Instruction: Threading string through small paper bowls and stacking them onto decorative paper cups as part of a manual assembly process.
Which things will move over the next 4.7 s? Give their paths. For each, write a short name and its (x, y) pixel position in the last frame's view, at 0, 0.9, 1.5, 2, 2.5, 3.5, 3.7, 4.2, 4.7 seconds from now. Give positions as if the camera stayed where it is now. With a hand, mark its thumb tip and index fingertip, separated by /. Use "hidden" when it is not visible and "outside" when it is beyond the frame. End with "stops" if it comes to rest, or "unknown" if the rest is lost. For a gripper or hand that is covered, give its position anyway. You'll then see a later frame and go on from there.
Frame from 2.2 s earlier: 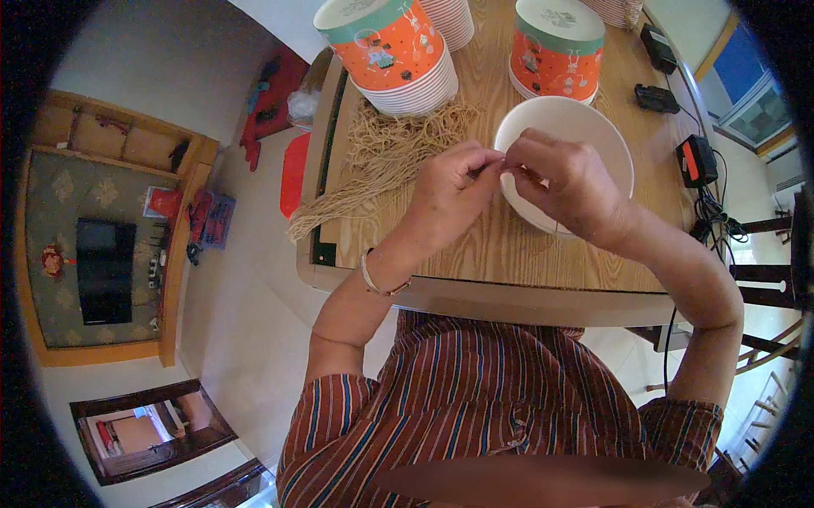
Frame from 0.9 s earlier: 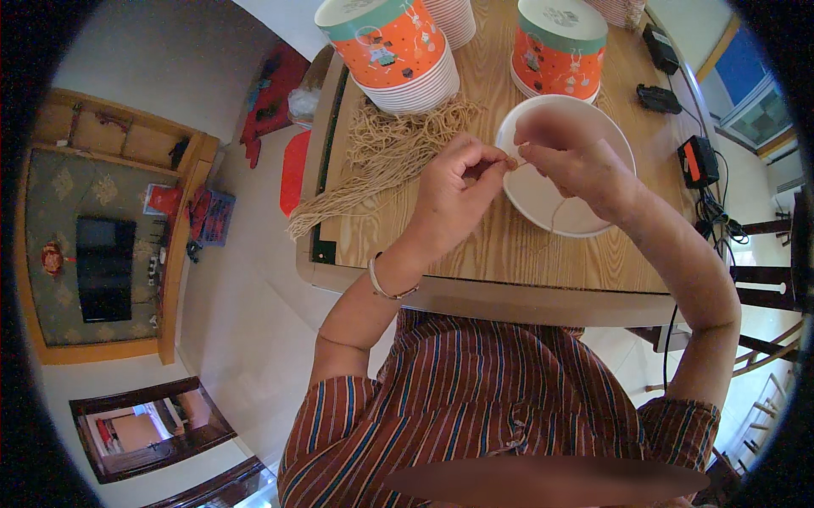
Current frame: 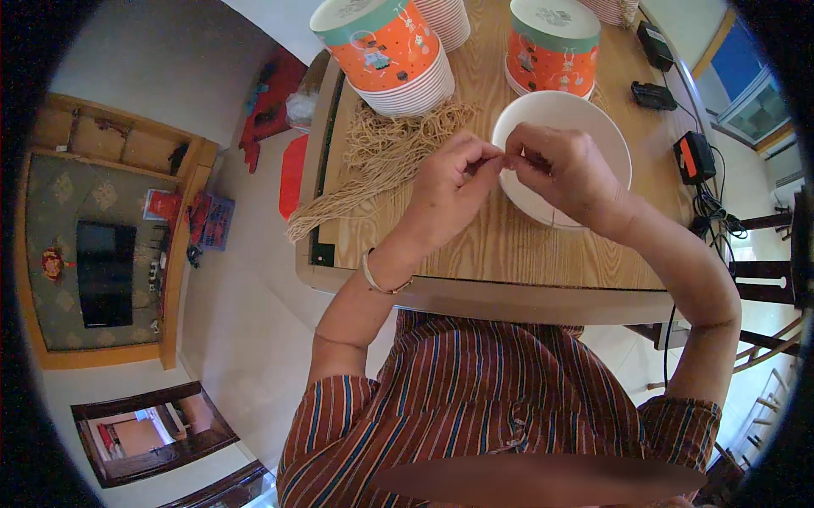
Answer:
piece of tan twine: (553, 215) (560, 204) (558, 206) (560, 201) (555, 210) (558, 209) (562, 208) (565, 205) (567, 200)
right hand: (522, 163)/(517, 155) (518, 141)/(518, 152) (518, 157)/(520, 157) (520, 137)/(518, 148) (518, 160)/(524, 155) (522, 160)/(522, 148) (528, 157)/(528, 148) (529, 158)/(519, 147) (521, 158)/(520, 163)

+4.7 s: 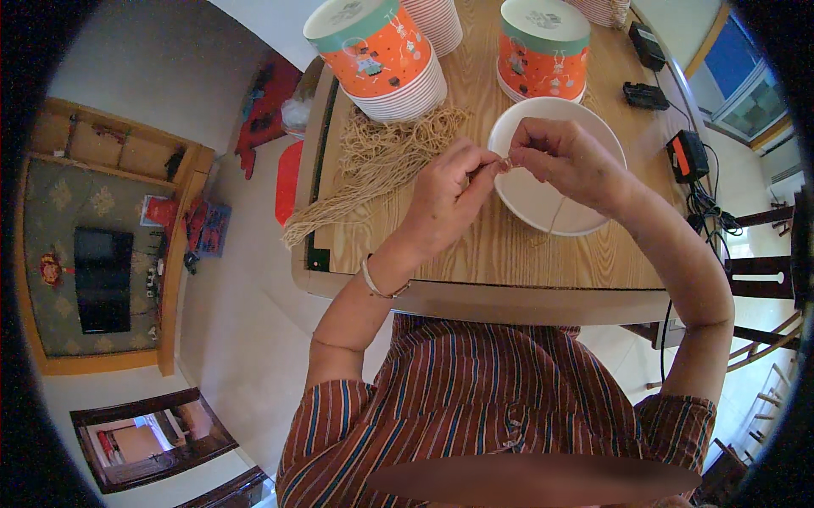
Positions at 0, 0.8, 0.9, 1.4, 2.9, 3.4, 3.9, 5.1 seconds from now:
orange paper bowl with white inside: (557, 166) (557, 167) (559, 167) (558, 167) (544, 148) stops
piece of tan twine: (561, 202) (566, 202) (566, 202) (560, 213) (551, 221) (560, 223) (553, 221) (494, 170)
left hand: (491, 170)/(496, 164) (493, 171)/(498, 165) (492, 172)/(498, 163) (486, 170)/(490, 163) (481, 189)/(475, 170) (488, 181)/(481, 173) (487, 183)/(482, 177) (492, 184)/(485, 182)
right hand: (514, 162)/(513, 167) (523, 166)/(526, 168) (522, 170)/(528, 172) (524, 172)/(534, 169) (488, 164)/(494, 159) (485, 166)/(492, 165) (491, 161)/(499, 157) (497, 151)/(481, 129)

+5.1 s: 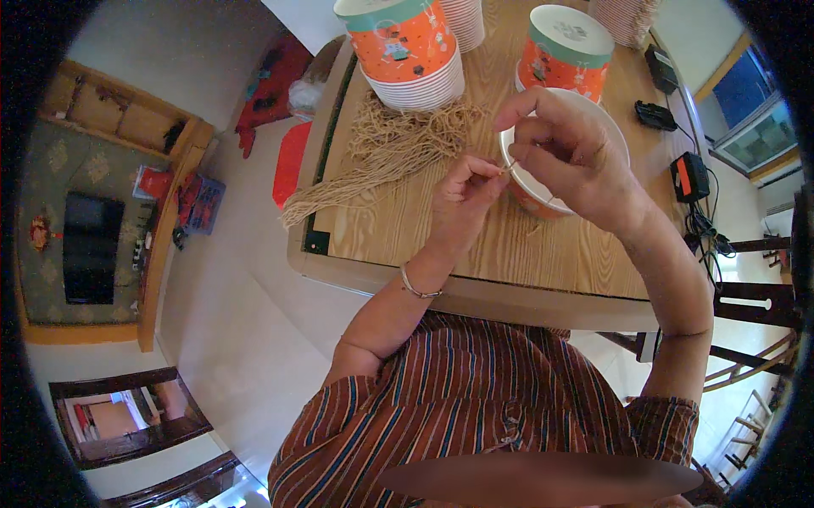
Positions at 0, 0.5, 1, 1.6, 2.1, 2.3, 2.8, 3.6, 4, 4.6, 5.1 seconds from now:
orange paper bowl with white inside: (563, 152) (565, 153) (564, 152) (567, 144) (539, 144) (517, 148) (530, 197) (542, 206) stops
piece of tan twine: (511, 166) (501, 172) (525, 223) (500, 194) (585, 204) (604, 176) (619, 117) (629, 157) (494, 150) (560, 233) (544, 232)
left hand: (504, 182)/(497, 179) (499, 180)/(501, 172) (494, 187)/(493, 172) (469, 164)/(490, 129) (481, 182)/(493, 173) (501, 214)/(513, 204) (547, 276)/(553, 259) (477, 136)/(491, 130) (476, 149)/(478, 135) (487, 169)/(493, 158) (498, 144)/(495, 173)
right hand: (522, 147)/(511, 123) (513, 164)/(501, 148) (511, 176)/(492, 155) (516, 193)/(511, 186) (596, 207)/(574, 184) (622, 165)/(611, 142) (617, 95)/(616, 95) (621, 127)/(590, 141) (588, 140)/(562, 96) (517, 168)/(519, 156) (518, 160)/(520, 162)

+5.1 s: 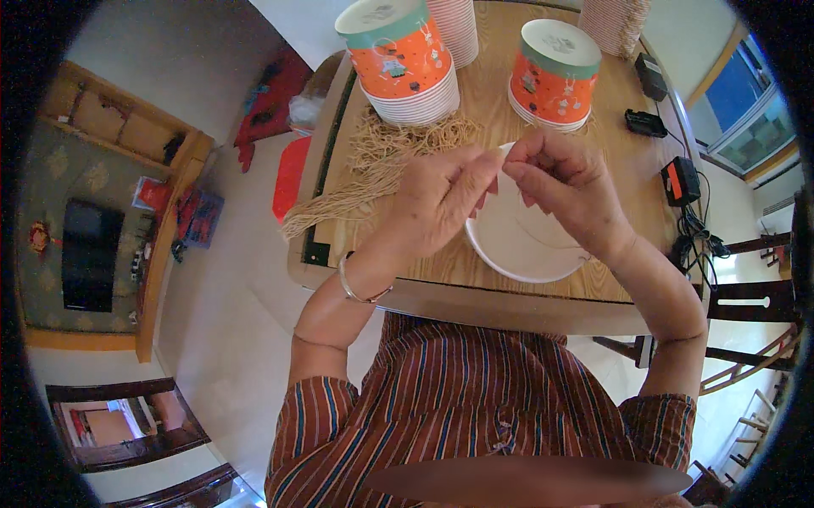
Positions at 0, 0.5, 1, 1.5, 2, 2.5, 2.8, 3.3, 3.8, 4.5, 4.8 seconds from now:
orange paper bowl with white inside: (535, 213) (535, 213) (535, 213) (535, 213) (535, 213) (536, 226) (544, 241) stops
piece of tan twine: (534, 237) (528, 227) (525, 228) (497, 168) (526, 227) (522, 233) (519, 245) (512, 242) (510, 241) (491, 218) (491, 213)
left hand: (488, 155)/(486, 184) (487, 158)/(488, 185) (485, 168)/(484, 183) (483, 170)/(484, 169) (479, 170)/(485, 163) (469, 195)/(460, 201) (479, 219)/(471, 227) (480, 228)/(475, 236) (477, 227)/(474, 237) (474, 223)/(474, 228) (472, 218)/(484, 203)
right hand: (508, 170)/(510, 172) (504, 182)/(510, 162) (514, 178)/(516, 178) (514, 177)/(517, 168) (510, 176)/(515, 171) (509, 187)/(516, 191) (513, 217)/(515, 222) (508, 227)/(505, 238) (506, 222)/(503, 237) (497, 224)/(496, 237) (495, 220)/(493, 232)

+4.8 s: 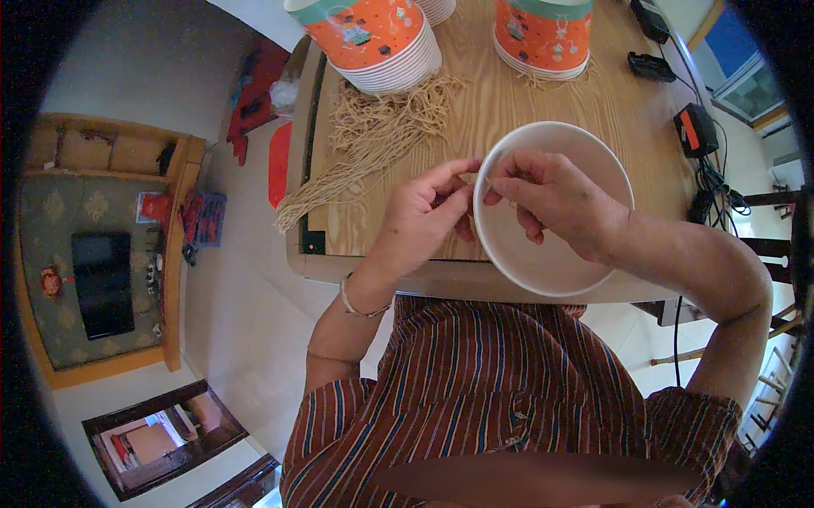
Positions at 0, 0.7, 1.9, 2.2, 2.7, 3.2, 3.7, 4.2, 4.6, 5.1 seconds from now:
orange paper bowl with white inside: (555, 210) (553, 209) (550, 204) (548, 205) (552, 208) (567, 179) (569, 160) (566, 163) stops
piece of tan twine: (490, 179) (486, 181) (450, 165) (456, 158) (502, 166) (620, 175) (616, 131) (609, 135) stops
left hand: (469, 187)/(480, 168) (473, 182)/(475, 174) (428, 160)/(434, 160) (444, 160)/(451, 154) (493, 154)/(499, 142) (512, 162)/(523, 148) (499, 187)/(510, 154) (512, 219)/(525, 207) (511, 222)/(525, 209) (500, 218)/(505, 208)
right hand: (495, 187)/(494, 200) (494, 186)/(495, 201) (493, 192)/(501, 203) (494, 198)/(499, 202) (515, 210)/(497, 179) (525, 204)/(518, 181) (515, 184)/(534, 200) (514, 186)/(527, 204) (514, 187)/(524, 207) (506, 198)/(514, 207)

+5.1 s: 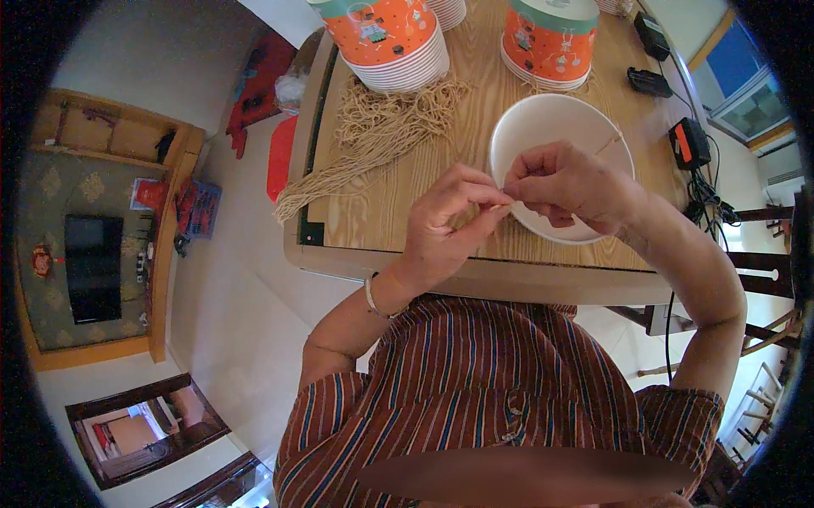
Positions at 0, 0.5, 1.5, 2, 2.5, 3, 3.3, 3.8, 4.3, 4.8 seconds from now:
left hand: (501, 215)/(507, 204) (483, 193)/(485, 184) (483, 194)/(480, 188) (487, 191)/(486, 186) (462, 165)/(460, 158) (484, 191)/(480, 181) (486, 188)/(484, 177) (485, 182)/(486, 177) (487, 186)/(484, 176) (486, 189)/(486, 177)
right hand: (508, 195)/(515, 204) (504, 195)/(509, 194) (503, 197)/(499, 186) (501, 191)/(506, 191) stops

